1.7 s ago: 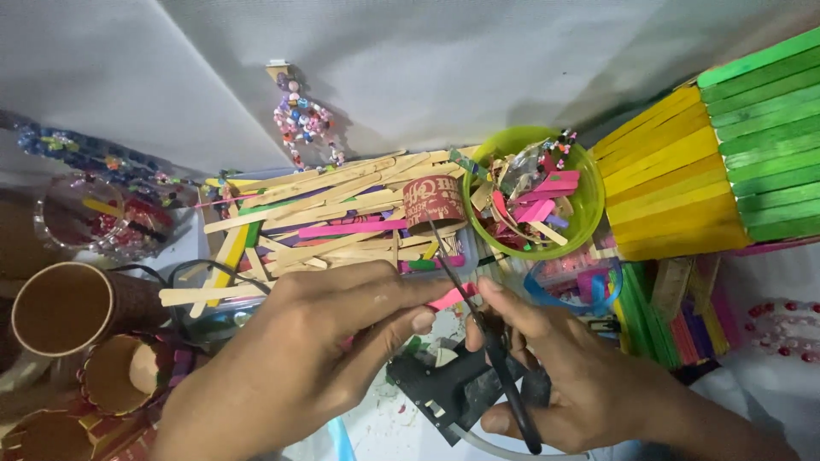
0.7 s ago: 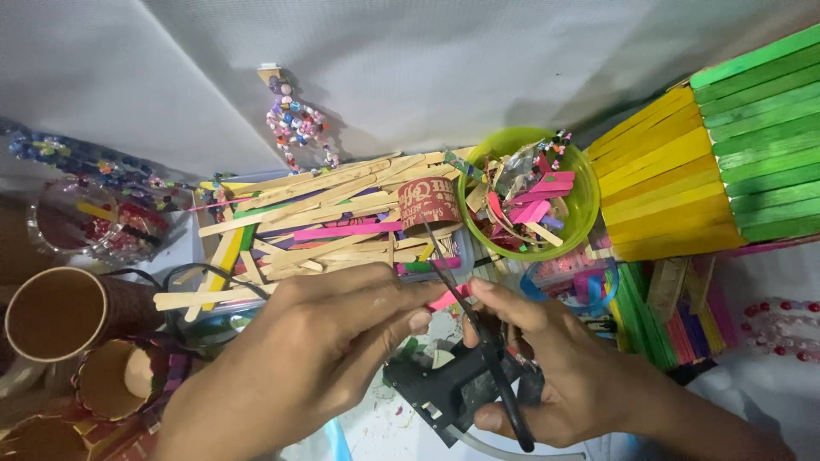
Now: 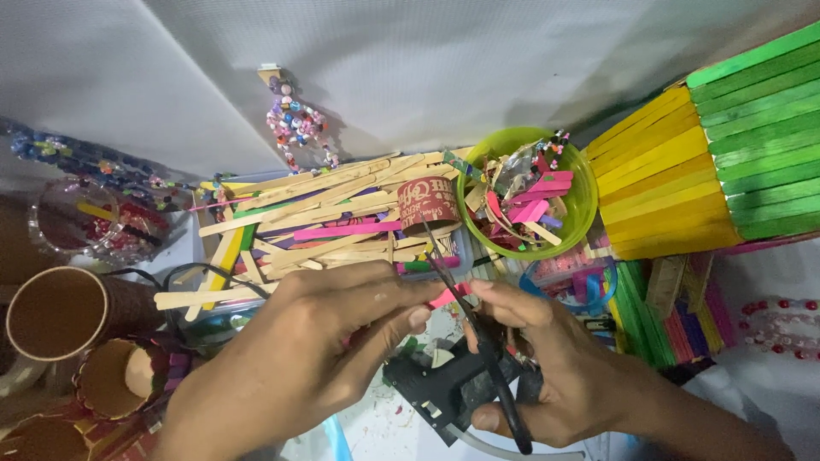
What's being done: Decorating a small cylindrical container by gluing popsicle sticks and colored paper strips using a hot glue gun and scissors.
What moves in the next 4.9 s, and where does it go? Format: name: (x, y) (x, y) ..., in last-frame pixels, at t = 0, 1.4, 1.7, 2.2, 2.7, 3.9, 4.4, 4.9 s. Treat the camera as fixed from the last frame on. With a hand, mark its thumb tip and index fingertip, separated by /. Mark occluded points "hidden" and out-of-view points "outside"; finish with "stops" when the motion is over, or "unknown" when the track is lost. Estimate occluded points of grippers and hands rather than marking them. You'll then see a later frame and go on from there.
black-handled scissors: (483, 339) (479, 336) (478, 336) (479, 341) (478, 337) (477, 344) (481, 341) (513, 312)
pink popsicle stick: (438, 301) (438, 302) (438, 301) (441, 307) (441, 308) (442, 319) (440, 321) hidden
left hand: (423, 320)/(450, 284) (425, 323)/(451, 294) (427, 321)/(451, 291) (426, 329)/(456, 295) (427, 329)/(457, 299) (428, 341)/(459, 308) (423, 336)/(458, 296) (352, 281)/(388, 267)
right hand: (479, 414)/(480, 284) (476, 415)/(474, 280) (477, 413)/(475, 282) (477, 417)/(477, 289) (475, 413)/(475, 289) (479, 430)/(482, 294) (478, 421)/(482, 299) (573, 380)/(485, 260)

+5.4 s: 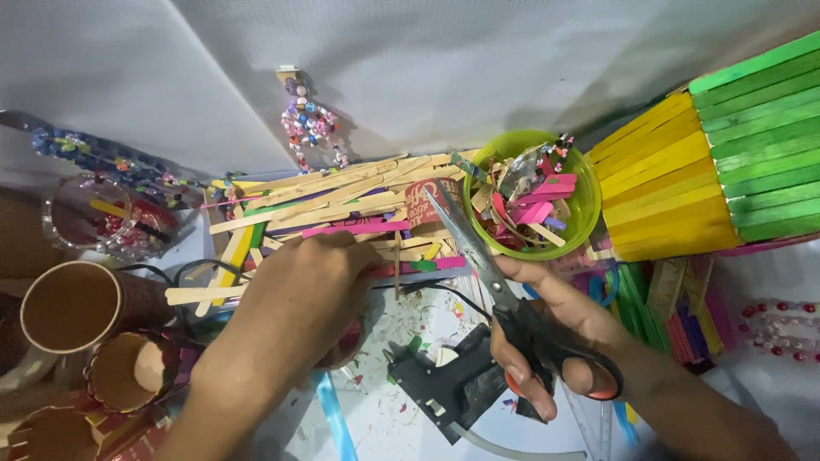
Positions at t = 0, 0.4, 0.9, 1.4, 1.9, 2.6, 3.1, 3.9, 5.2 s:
black-handled scissors: (516, 311) (518, 312) (525, 326) (538, 311) (569, 337) hidden hidden hidden (506, 278)
small pink stick piece: hidden hidden (480, 287) (452, 291) (456, 300) (474, 326) (488, 289) (476, 266) hidden
black hot glue gun: (442, 380) (442, 380) (442, 380) (442, 380) (442, 380) (442, 380) (442, 380) (442, 380) (456, 400)
left hand: (371, 262)/(368, 277) (362, 282)/(380, 281) (455, 310)/(458, 268) (436, 299)/(442, 303) (443, 306)/(440, 316) (460, 331)/(459, 337) (416, 289)/(439, 277) (404, 301)/(434, 277) (347, 350)/(345, 340)
right hand: (580, 371)/(488, 260) (576, 370)/(488, 258) (597, 392)/(484, 274) (561, 416)/(531, 271) (614, 378)/(572, 335) (482, 348)/(480, 309) (493, 311)/(491, 289) (480, 276)/(481, 256) (485, 400)/(450, 364)

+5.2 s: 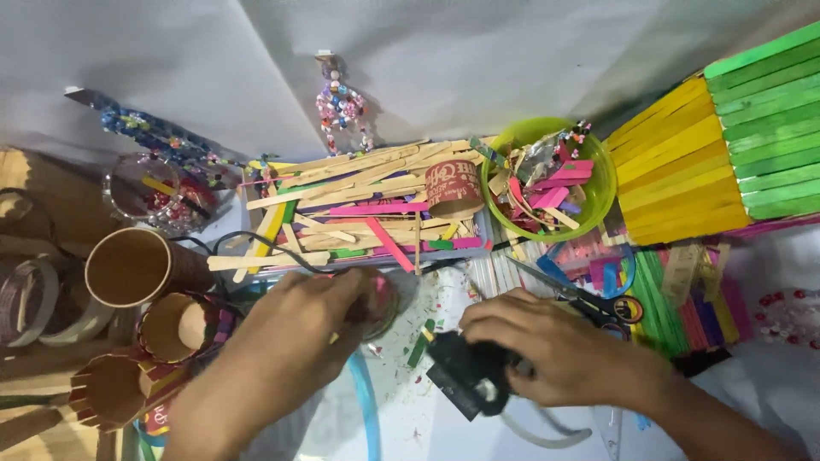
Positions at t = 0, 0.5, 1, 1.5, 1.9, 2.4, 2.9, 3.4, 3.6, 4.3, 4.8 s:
black hot glue gun: (469, 369) (616, 266) (574, 271) (581, 264) (571, 275) (560, 275) (558, 278) (559, 274) (557, 272) (561, 281) (563, 281)
red paper cup with colored stripes: (372, 305) (395, 217) (432, 230) (446, 243) (448, 251) (445, 252) stops
left hand: (368, 319)/(366, 309) (386, 251)/(383, 227) (417, 254)/(409, 249) (426, 275)/(426, 259) (428, 276)/(432, 267) (428, 277)/(432, 264) (426, 277)/(434, 262) (428, 277)/(432, 261) (427, 275)/(430, 266) (426, 276)/(431, 262) (428, 277)/(436, 261)
right hand: (498, 375)/(465, 339) (597, 296)/(545, 288) (601, 306)/(512, 291) (618, 321)/(519, 308) (604, 323)/(528, 332) (593, 327)/(524, 332) (588, 331)/(534, 335) (580, 325)/(546, 332) (579, 325)/(555, 331) (580, 347)/(545, 324) (581, 345)/(550, 317)

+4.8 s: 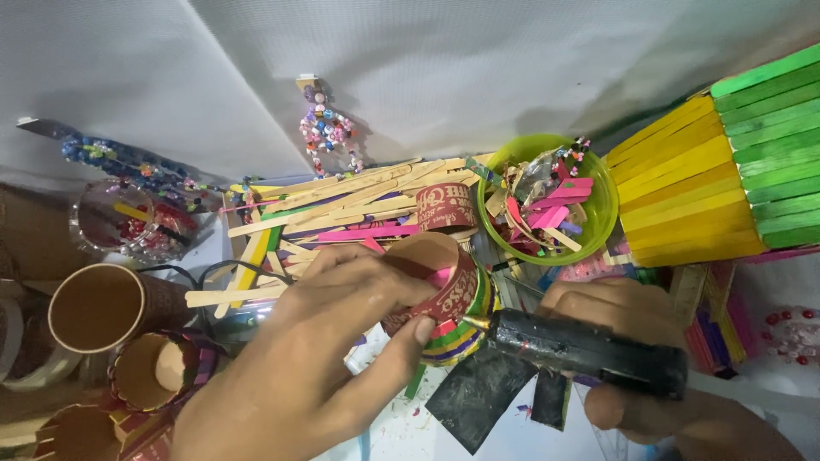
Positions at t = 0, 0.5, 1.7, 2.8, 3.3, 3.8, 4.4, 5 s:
red paper cup with colored stripes: (437, 295) (434, 293) (435, 284) stops
left hand: (425, 326)/(434, 306) (423, 324)/(430, 304) (427, 317)/(431, 300) stops
right hand: (601, 412)/(557, 356) (596, 409)/(558, 363) (594, 393)/(569, 361) (586, 390)/(575, 360) (578, 390)/(567, 358) (583, 398)/(562, 359) (588, 395)/(574, 358) (585, 396)/(560, 351)

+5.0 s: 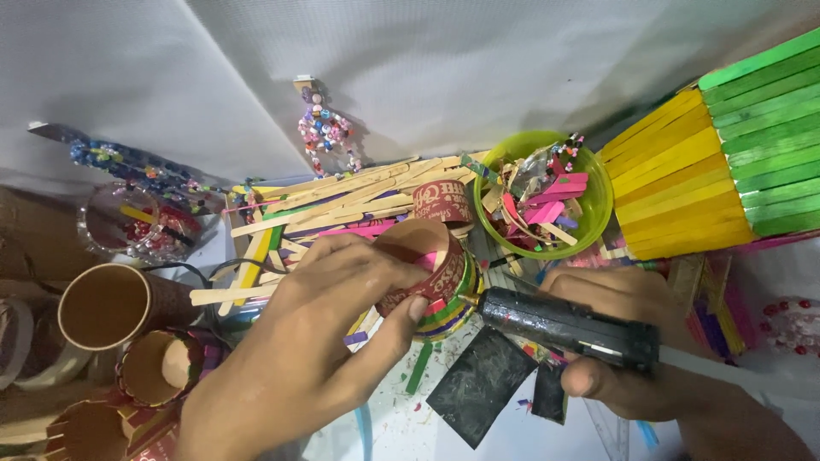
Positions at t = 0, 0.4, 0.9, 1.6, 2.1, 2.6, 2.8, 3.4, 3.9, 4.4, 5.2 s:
small pink stick piece: hidden hidden hidden hidden hidden (531, 288) (490, 276) (478, 294) (467, 309) (467, 313) (469, 318)
black hot glue gun: (566, 328) (559, 324) (587, 338) (434, 429) (438, 417) stops
red paper cup with colored stripes: (425, 274) (422, 270) (372, 243) (389, 275) (427, 282) (425, 277) (421, 269) (435, 278) (437, 285) (437, 291) (441, 295)
left hand: (418, 305)/(420, 298) (424, 308)/(427, 293) (371, 273)/(368, 264) (375, 308)/(369, 295) (417, 309)/(425, 291) (414, 304)/(418, 288) (419, 301)/(419, 286) (436, 309)/(436, 294) (439, 313)/(442, 298) (440, 317)/(450, 298) (441, 320)/(454, 302)
right hand: (576, 380)/(556, 343) (563, 378)/(555, 339) (590, 404)/(521, 318) (461, 429)/(429, 396) (488, 279)/(489, 264) (533, 296)/(533, 291) (491, 294)/(501, 287) (474, 323)/(482, 310) (486, 330)/(479, 317) (490, 334)/(476, 321) (484, 336)/(476, 313)

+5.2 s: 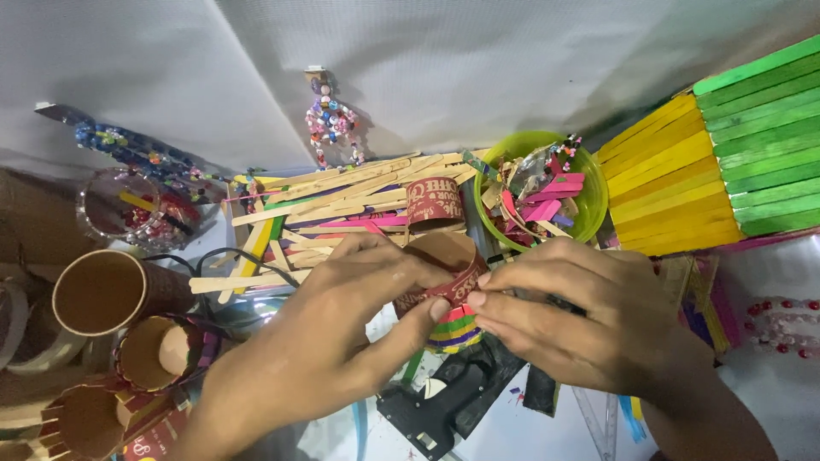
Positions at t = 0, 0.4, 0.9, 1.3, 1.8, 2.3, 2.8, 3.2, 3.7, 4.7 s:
small pink stick piece: (468, 309) (467, 311) (467, 315) (467, 315) (468, 311) (465, 313) (464, 288) (463, 275) (468, 282) (479, 295)
red paper cup with colored stripes: (442, 284) (442, 285) (442, 289) (443, 289) (444, 286) (442, 282) (442, 265) (434, 254) (434, 256) (457, 270)
left hand: (442, 308)/(454, 291) (442, 310)/(458, 292) (442, 311)/(458, 295) (443, 312)/(462, 297) (439, 310)/(450, 294) (438, 309)/(451, 295) (428, 299)/(436, 284) (432, 294)/(436, 278) (449, 297)/(458, 277) (445, 301)/(450, 294)
right hand: (481, 326)/(475, 303) (485, 322)/(469, 304) (482, 326)/(472, 303) (492, 321)/(474, 309) (493, 322)/(477, 319) (503, 325)/(477, 319) (460, 333)/(484, 301) (471, 291)/(494, 276) (496, 271)/(504, 287) (513, 290)/(516, 273)

